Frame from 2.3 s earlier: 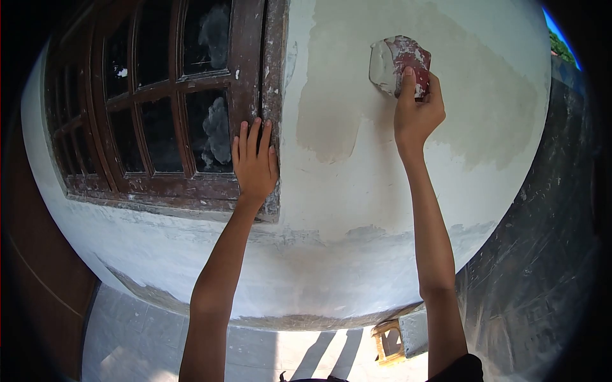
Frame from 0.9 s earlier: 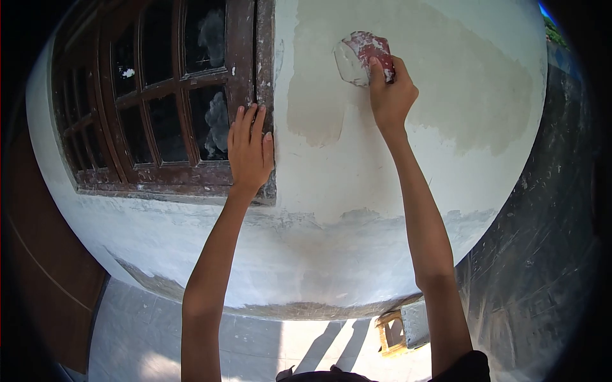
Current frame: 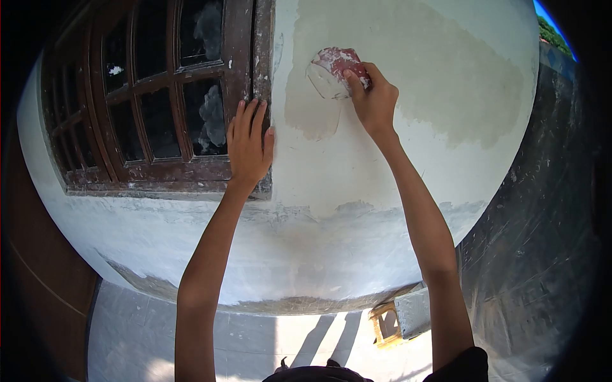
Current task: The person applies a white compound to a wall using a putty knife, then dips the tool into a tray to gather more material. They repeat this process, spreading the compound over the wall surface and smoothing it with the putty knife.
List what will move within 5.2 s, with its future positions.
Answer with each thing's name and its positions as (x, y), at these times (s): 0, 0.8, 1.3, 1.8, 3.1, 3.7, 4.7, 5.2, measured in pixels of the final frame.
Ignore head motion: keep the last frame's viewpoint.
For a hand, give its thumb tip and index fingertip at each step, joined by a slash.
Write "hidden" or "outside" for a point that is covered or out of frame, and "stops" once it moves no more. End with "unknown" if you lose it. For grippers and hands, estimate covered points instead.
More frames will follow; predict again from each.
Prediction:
red plastic putty knife: (338, 73) (384, 53) (407, 66) (404, 77) (395, 62) (429, 86) (453, 300) (437, 311)
left hand: (269, 129)/(264, 104) (274, 129)/(268, 105) (275, 130)/(270, 105) (274, 130)/(271, 104) (276, 132)/(268, 106) (298, 152)/(289, 126) (419, 310)/(416, 297) (409, 333)/(401, 321)
right hand: (348, 71)/(358, 70) (393, 55)/(396, 58) (415, 70)/(415, 75) (401, 81)/(405, 87) (401, 65)/(404, 69) (437, 90)/(435, 93) (455, 302)/(457, 301) (438, 311)/(441, 310)

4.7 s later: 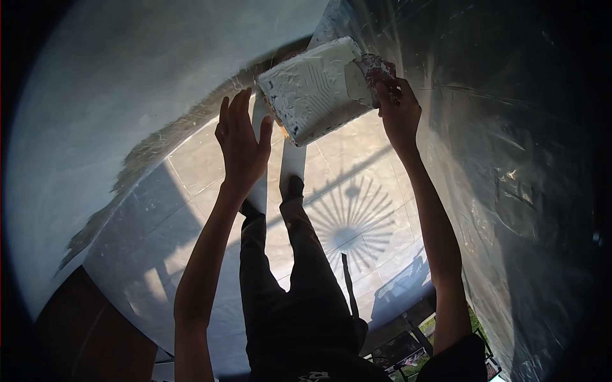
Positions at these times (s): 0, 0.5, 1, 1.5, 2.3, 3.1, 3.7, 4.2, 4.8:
red plastic putty knife: (370, 79) (352, 91) (345, 83) (332, 83) (324, 121) (330, 111) (325, 47) hidden hidden
left hand: (267, 118)/(247, 91) (299, 141)/(277, 122) (312, 143)/(283, 122) (312, 141)/(282, 122) (312, 142)/(281, 123) (309, 144)/(282, 124) (240, 114)/(206, 101) unknown
right hand: (377, 85)/(385, 83) (354, 92)/(360, 88) (348, 83)/(352, 80) (336, 90)/(337, 85) (334, 119)/(328, 114) (329, 105)/(327, 103) (328, 33)/(319, 41) unknown

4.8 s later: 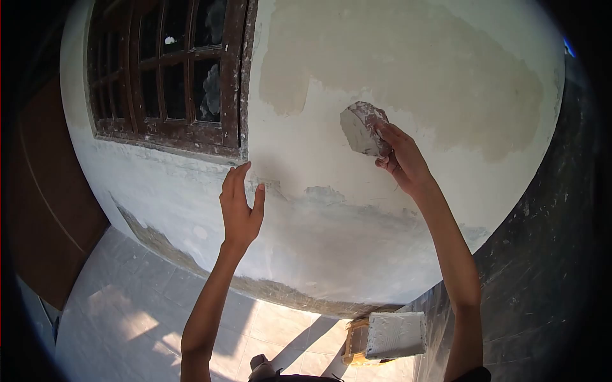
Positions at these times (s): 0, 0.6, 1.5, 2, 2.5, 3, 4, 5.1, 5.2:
red plastic putty knife: (365, 129) (310, 60) (306, 116) (307, 84) (302, 132) (303, 126) (310, 88) (305, 88) (367, 72)
left hand: (261, 186)/(249, 164) (257, 124)/(247, 106) stops
right hand: (379, 125)/(373, 130) (324, 61)/(326, 59) (317, 129)/(309, 114) (321, 97)/(309, 81) (319, 145)/(305, 127) (312, 141)/(302, 123) (326, 102)/(310, 84) (315, 92)/(324, 88) (370, 74)/(379, 78)

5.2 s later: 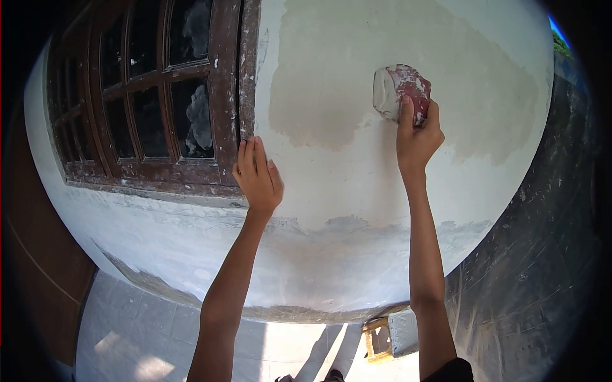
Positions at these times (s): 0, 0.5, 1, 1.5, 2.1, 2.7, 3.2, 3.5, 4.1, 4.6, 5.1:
red plastic putty knife: (401, 94) (390, 89) (367, 92) (343, 92) (347, 110) (373, 100) (323, 104) (420, 93) (414, 103) (398, 105) (420, 174)
right hand: (407, 96)/(412, 100) (396, 92)/(403, 97) (370, 97)/(381, 99) (352, 96)/(362, 96) (356, 115)/(367, 112) (381, 103)/(390, 106) (327, 107)/(341, 103) (421, 96)/(425, 97) (422, 107)/(422, 112) (403, 112)/(409, 119) (428, 180)/(425, 184)

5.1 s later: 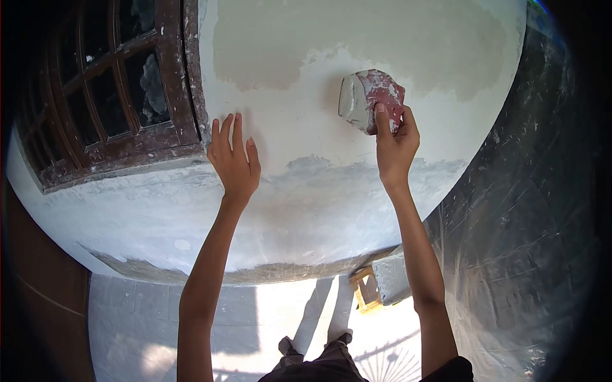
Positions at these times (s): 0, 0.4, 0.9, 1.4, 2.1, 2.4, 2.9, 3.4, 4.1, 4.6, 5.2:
red plastic putty knife: (371, 101) (436, 184) (451, 234) (423, 272) (414, 279) (408, 283) (403, 295) (400, 291) (410, 275) (429, 221) (452, 138)
left hand: (247, 138)/(237, 114) (339, 200)/(337, 179) (395, 251)/(395, 237) (394, 291)/(388, 278) (393, 305)/(377, 288) (392, 305)/(377, 288) (392, 305)/(377, 288) (392, 305)/(377, 289) (388, 296)/(375, 284) (394, 249)/(384, 235) (371, 195)/(354, 170)
right hand: (380, 105)/(379, 111) (443, 188)/(439, 193) (455, 235)/(455, 237) (425, 272)/(428, 271) (415, 280)/(416, 279) (411, 286)/(411, 283) (407, 294)/(407, 291) (402, 289)/(400, 287) (411, 271)/(407, 273) (433, 212)/(425, 213) (460, 135)/(453, 139)

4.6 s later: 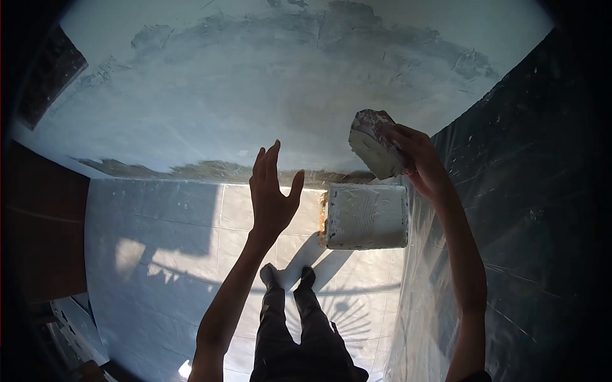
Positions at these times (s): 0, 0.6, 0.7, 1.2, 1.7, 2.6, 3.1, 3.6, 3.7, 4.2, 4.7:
red plastic putty knife: (378, 143) hidden hidden hidden hidden outside outside hidden outside outside hidden

